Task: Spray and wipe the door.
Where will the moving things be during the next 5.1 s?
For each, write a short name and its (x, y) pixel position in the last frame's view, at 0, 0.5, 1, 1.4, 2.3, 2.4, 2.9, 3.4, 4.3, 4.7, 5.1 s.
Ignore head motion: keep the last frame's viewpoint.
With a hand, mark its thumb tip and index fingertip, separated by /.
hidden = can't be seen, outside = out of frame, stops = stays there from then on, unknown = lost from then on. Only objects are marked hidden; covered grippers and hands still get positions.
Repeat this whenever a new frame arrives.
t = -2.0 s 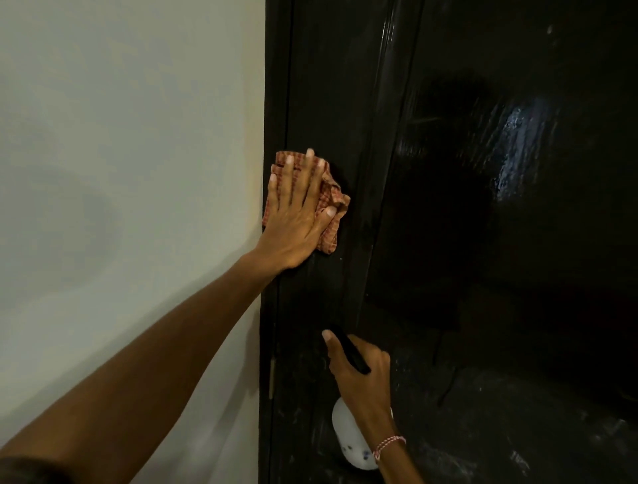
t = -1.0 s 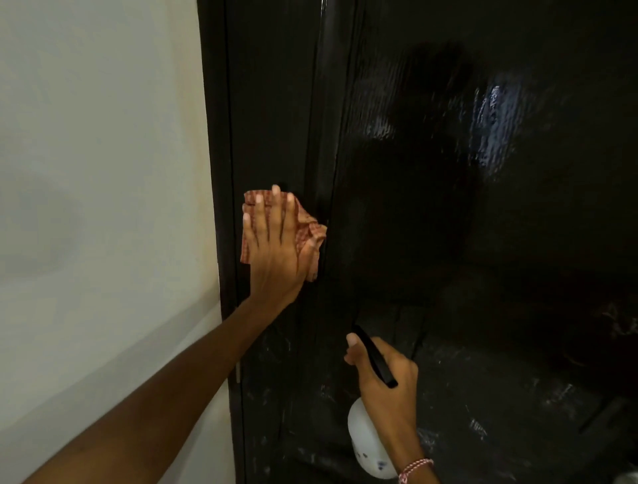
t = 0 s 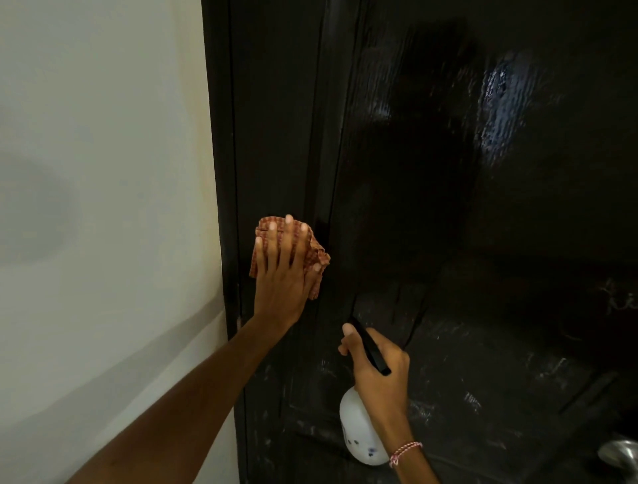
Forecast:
red checkered cloth: (289, 254) (288, 266) (352, 264) (403, 262) (614, 282) outside outside (573, 320) (333, 268) (293, 266) (272, 272)
white spray bottle with black trigger: (365, 407) (391, 435) (467, 458) (514, 465) outside outside outside outside (363, 468) (315, 434) (295, 429)
left hand: (316, 266)/(298, 227) (321, 284)/(304, 243) (372, 293)/(387, 256) (417, 298)/(443, 262) (615, 319)/outside outside outside (566, 351)/(623, 332) (322, 292)/(357, 284) (280, 288)/(314, 279) (268, 298)/(295, 279)
right hand: (350, 329)/(344, 350) (376, 351)/(369, 371) (445, 368)/(437, 391) (500, 376)/(487, 400) (629, 426)/(607, 444) outside/(619, 445) outside/(627, 468) (548, 443)/(536, 459) (347, 387)/(342, 405) (280, 368)/(283, 385) (256, 373)/(260, 392)

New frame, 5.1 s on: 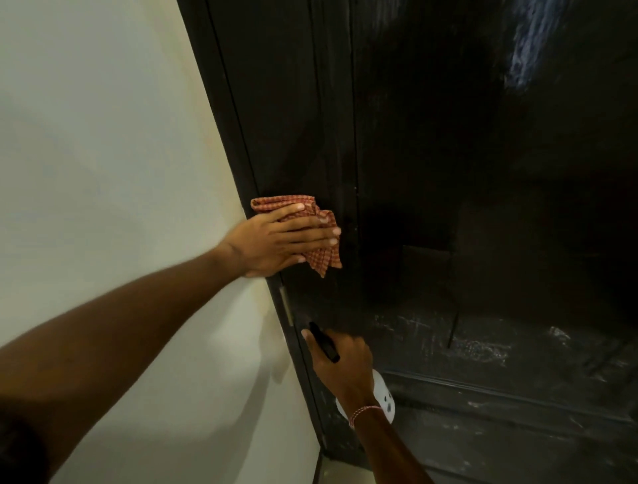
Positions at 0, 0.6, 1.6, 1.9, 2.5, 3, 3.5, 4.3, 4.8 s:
red checkered cloth: (303, 230) (289, 267) (362, 285) (393, 295) (566, 276) outside outside outside (610, 278)
white spray bottle with black trigger: (359, 385) (412, 401) (461, 423) (475, 449) (613, 476) outside outside outside outside
left hand: (304, 258)/(330, 233) (303, 261)/(270, 247) (390, 274)/(339, 264) (422, 282)/(364, 273) (611, 304)/(598, 256) outside outside outside (591, 311)/outside
right hand: (308, 336)/(317, 354) (362, 353)/(366, 364) (430, 372)/(427, 383) (447, 392)/(447, 405) (584, 407)/(575, 417) outside outside outside outside

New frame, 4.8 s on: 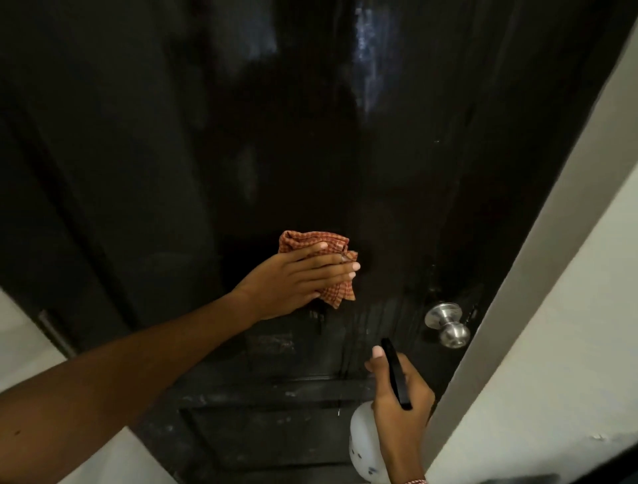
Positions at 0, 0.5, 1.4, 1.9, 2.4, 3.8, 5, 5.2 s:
red checkered cloth: (321, 264) (227, 274) (186, 308) (172, 323) (104, 313) (99, 321) (122, 348) (150, 349)
white spray bottle with black trigger: (374, 427) (287, 417) (270, 461) (263, 447) (245, 438) (216, 450) (227, 438) (244, 438)
left hand: (315, 293)/(345, 267) (241, 300)/(253, 270) (214, 320)/(203, 293) (202, 332)/(190, 307) (142, 317)/(112, 291) (129, 331)/(98, 306) (146, 348)/(119, 330) (172, 352)/(148, 331)
right hand: (373, 355)/(364, 366) (286, 358)/(281, 374) (258, 408)/(258, 420) (238, 402)/(239, 407) (216, 392)/(219, 399) (183, 407)/(188, 415) (184, 399)/(200, 407) (206, 396)/(219, 405)

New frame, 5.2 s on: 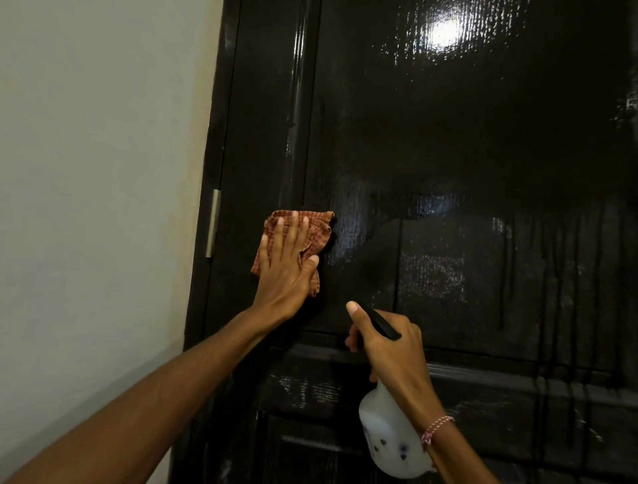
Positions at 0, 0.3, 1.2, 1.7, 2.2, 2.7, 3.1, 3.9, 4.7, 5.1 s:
red checkered cloth: (294, 245) (332, 237) (385, 222) (439, 222) (505, 231) (626, 248) (613, 277) (408, 253) (314, 254) (233, 272)
white spray bottle with black trigger: (395, 411) (450, 426) (619, 413) outside outside outside outside (605, 458) (454, 439) (387, 443)
left hand: (314, 257)/(304, 218) (354, 250)/(339, 211) (411, 236)/(398, 193) (466, 240)/(452, 194) (543, 254)/(522, 205) outside outside (420, 284)/(424, 242) (313, 287)/(329, 245) (240, 301)/(243, 258)
right hand: (353, 304)/(358, 344) (413, 310)/(411, 352) (582, 276)/(562, 314) outside/(610, 317) outside outside outside (560, 310)/(535, 341) (415, 314)/(405, 346) (351, 322)/(344, 353)

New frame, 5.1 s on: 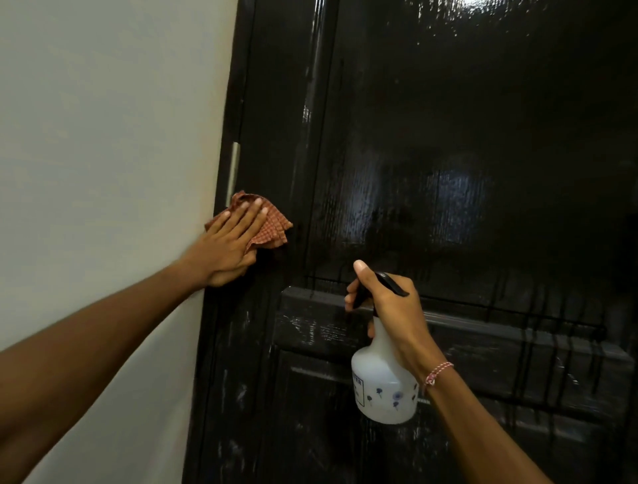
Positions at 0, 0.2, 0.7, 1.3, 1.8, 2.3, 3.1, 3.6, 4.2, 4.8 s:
red checkered cloth: (251, 222) (248, 239) (275, 249) (357, 242) (419, 242) (477, 251) (607, 284) outside outside (623, 361)
white spray bottle with black trigger: (384, 364) (364, 372) (400, 389) (483, 415) (560, 443) (634, 465) outside outside outside outside
left hand: (257, 248)/(261, 209) (268, 247)/(247, 214) (300, 259)/(269, 229) (377, 269)/(368, 224) (436, 273)/(432, 225) (495, 285)/(496, 237) (636, 322)/(637, 270) outside outside (636, 397)/outside
right hand: (359, 264)/(351, 292) (343, 272)/(334, 301) (370, 290)/(367, 322) (453, 308)/(449, 343) (528, 324)/(518, 359) (603, 338)/(584, 366) outside outside outside outside

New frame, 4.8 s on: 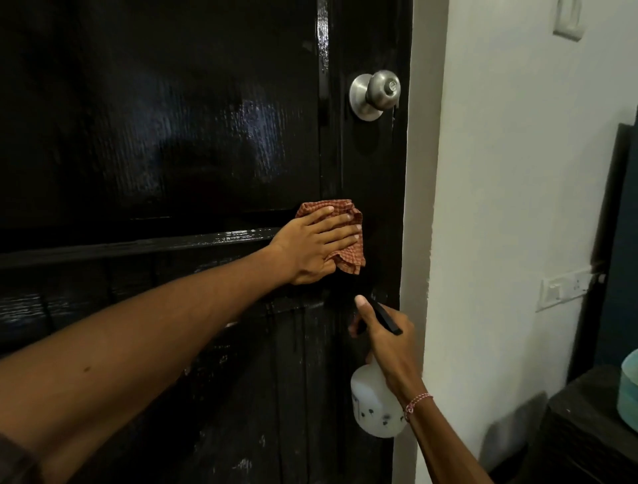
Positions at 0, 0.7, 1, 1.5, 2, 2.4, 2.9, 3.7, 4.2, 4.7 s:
red checkered cloth: (333, 233) (246, 238) (182, 246) (51, 259) outside outside (55, 293) (325, 252) (371, 277) (347, 313)
white spray bottle with black trigger: (379, 383) (244, 405) (220, 419) (200, 437) (117, 444) (106, 443) (223, 407) (389, 394) (409, 437) (387, 458)
left hand: (341, 257)/(360, 225) (246, 261)/(270, 229) (181, 273)/(212, 237) (50, 291)/(82, 243) outside outside (107, 305)/(56, 257) (339, 281)/(345, 243) (382, 302)/(394, 272) (351, 340)/(367, 313)
right hand: (361, 300)/(358, 327) (205, 314)/(219, 349) (175, 326)/(195, 363) (143, 348)/(157, 381) (34, 361)/(51, 395) (32, 352)/(44, 389) (199, 320)/(197, 352) (385, 316)/(374, 337) (403, 358)/(393, 376) (378, 372)/(372, 390)

